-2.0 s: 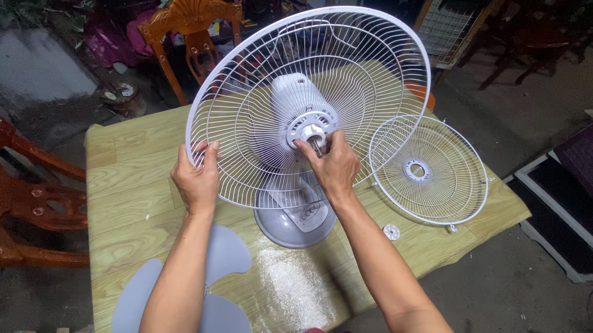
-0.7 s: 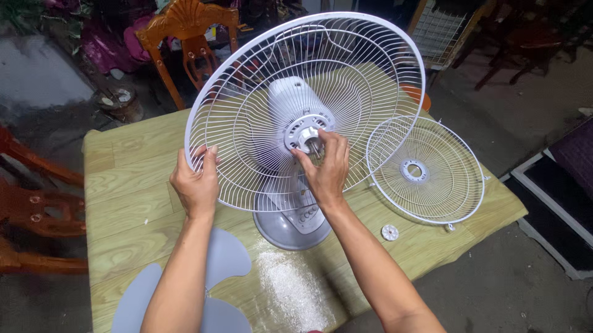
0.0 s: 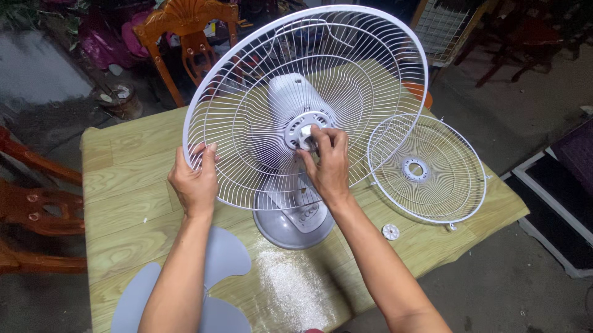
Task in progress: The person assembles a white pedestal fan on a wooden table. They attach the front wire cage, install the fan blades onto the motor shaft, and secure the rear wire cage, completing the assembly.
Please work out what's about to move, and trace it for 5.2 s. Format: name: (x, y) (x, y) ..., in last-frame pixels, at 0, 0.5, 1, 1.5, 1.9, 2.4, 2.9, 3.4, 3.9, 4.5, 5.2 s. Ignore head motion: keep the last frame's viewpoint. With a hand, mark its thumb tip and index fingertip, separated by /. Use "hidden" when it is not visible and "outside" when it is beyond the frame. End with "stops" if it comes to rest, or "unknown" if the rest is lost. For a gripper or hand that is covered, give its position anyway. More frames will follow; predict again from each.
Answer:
right hand: (299, 152)/(314, 127) (292, 143)/(321, 139) (299, 153)/(314, 124) (292, 147)/(321, 132) (299, 152)/(315, 126) (301, 153)/(313, 127) (294, 144)/(324, 139) (295, 143)/(331, 118) (314, 155)/(311, 131) (298, 146)/(322, 137) (301, 148)/(322, 135)

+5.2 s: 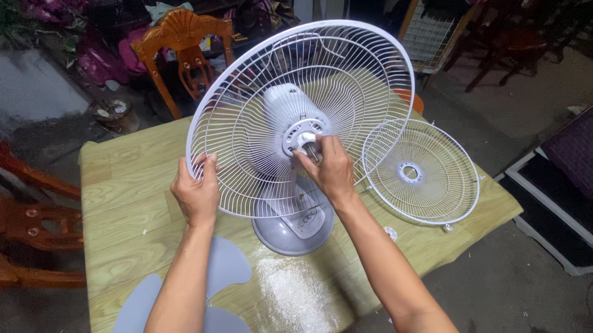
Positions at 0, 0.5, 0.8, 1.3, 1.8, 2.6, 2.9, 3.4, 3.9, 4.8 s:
right hand: (297, 153)/(318, 140) (300, 156)/(316, 130) (296, 150)/(320, 137) (317, 157)/(309, 134) (299, 157)/(312, 134) (305, 161)/(322, 132) (301, 158)/(318, 130) (300, 158)/(317, 131) (300, 156)/(317, 132) (297, 153)/(319, 138)

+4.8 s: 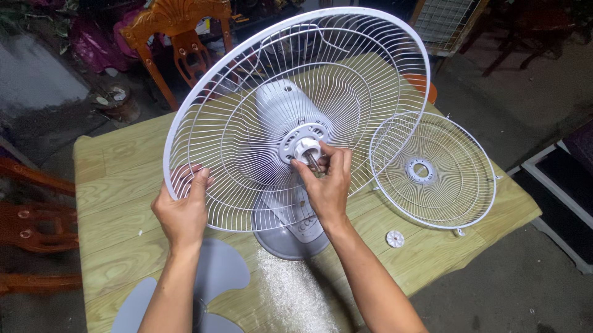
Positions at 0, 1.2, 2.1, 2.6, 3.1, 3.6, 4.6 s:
large white rear wire cage with handle: (297, 120) (297, 130) (294, 126) (296, 125) (294, 123) (296, 123) (301, 135)
right hand: (293, 163)/(319, 146) (288, 174)/(310, 146) (288, 164)/(315, 146) (287, 163)/(318, 150) (288, 157)/(317, 160) (308, 134)/(307, 166) (298, 171)/(322, 161)

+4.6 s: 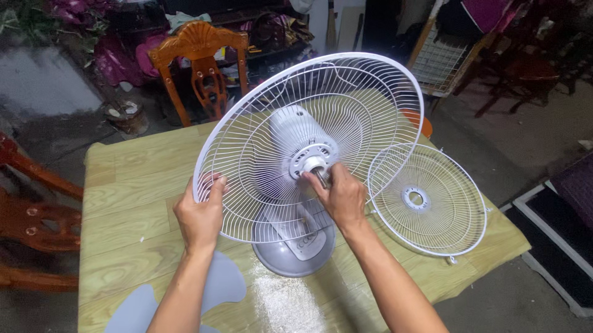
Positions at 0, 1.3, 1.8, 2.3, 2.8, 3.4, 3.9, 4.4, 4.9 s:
right hand: (303, 180)/(325, 173) (311, 186)/(299, 170) (306, 180)/(314, 153) (303, 180)/(320, 156) (323, 185)/(301, 168) (312, 182)/(327, 157) (298, 175)/(316, 152) (317, 180)/(301, 165) (307, 181)/(302, 159)

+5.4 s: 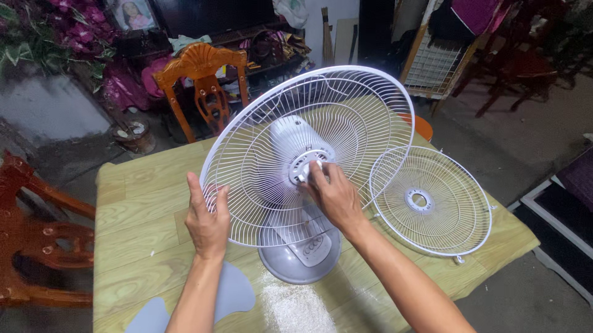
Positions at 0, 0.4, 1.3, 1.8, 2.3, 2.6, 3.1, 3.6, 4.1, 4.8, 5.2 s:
right hand: (303, 187)/(312, 162) (318, 189)/(299, 173) (313, 186)/(304, 167) (309, 190)/(309, 162) (308, 188)/(309, 161) (313, 190)/(300, 173) (308, 192)/(308, 163) (308, 190)/(305, 169) (316, 198)/(299, 185) (314, 193)/(298, 180) (306, 191)/(309, 166)

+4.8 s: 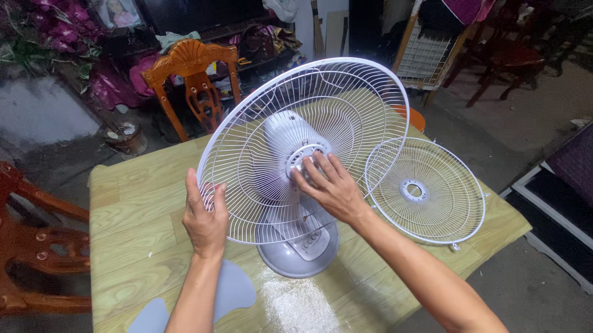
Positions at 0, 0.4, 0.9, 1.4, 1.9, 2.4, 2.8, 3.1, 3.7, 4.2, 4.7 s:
right hand: (310, 184)/(293, 171) (302, 183)/(305, 158) (314, 180)/(297, 168) (310, 185)/(294, 173) (304, 181)/(297, 161) (317, 179)/(298, 167) (304, 181)/(302, 162) (298, 179)/(316, 157) (314, 179)/(296, 166) (299, 179)/(314, 156) (313, 178)/(296, 169)

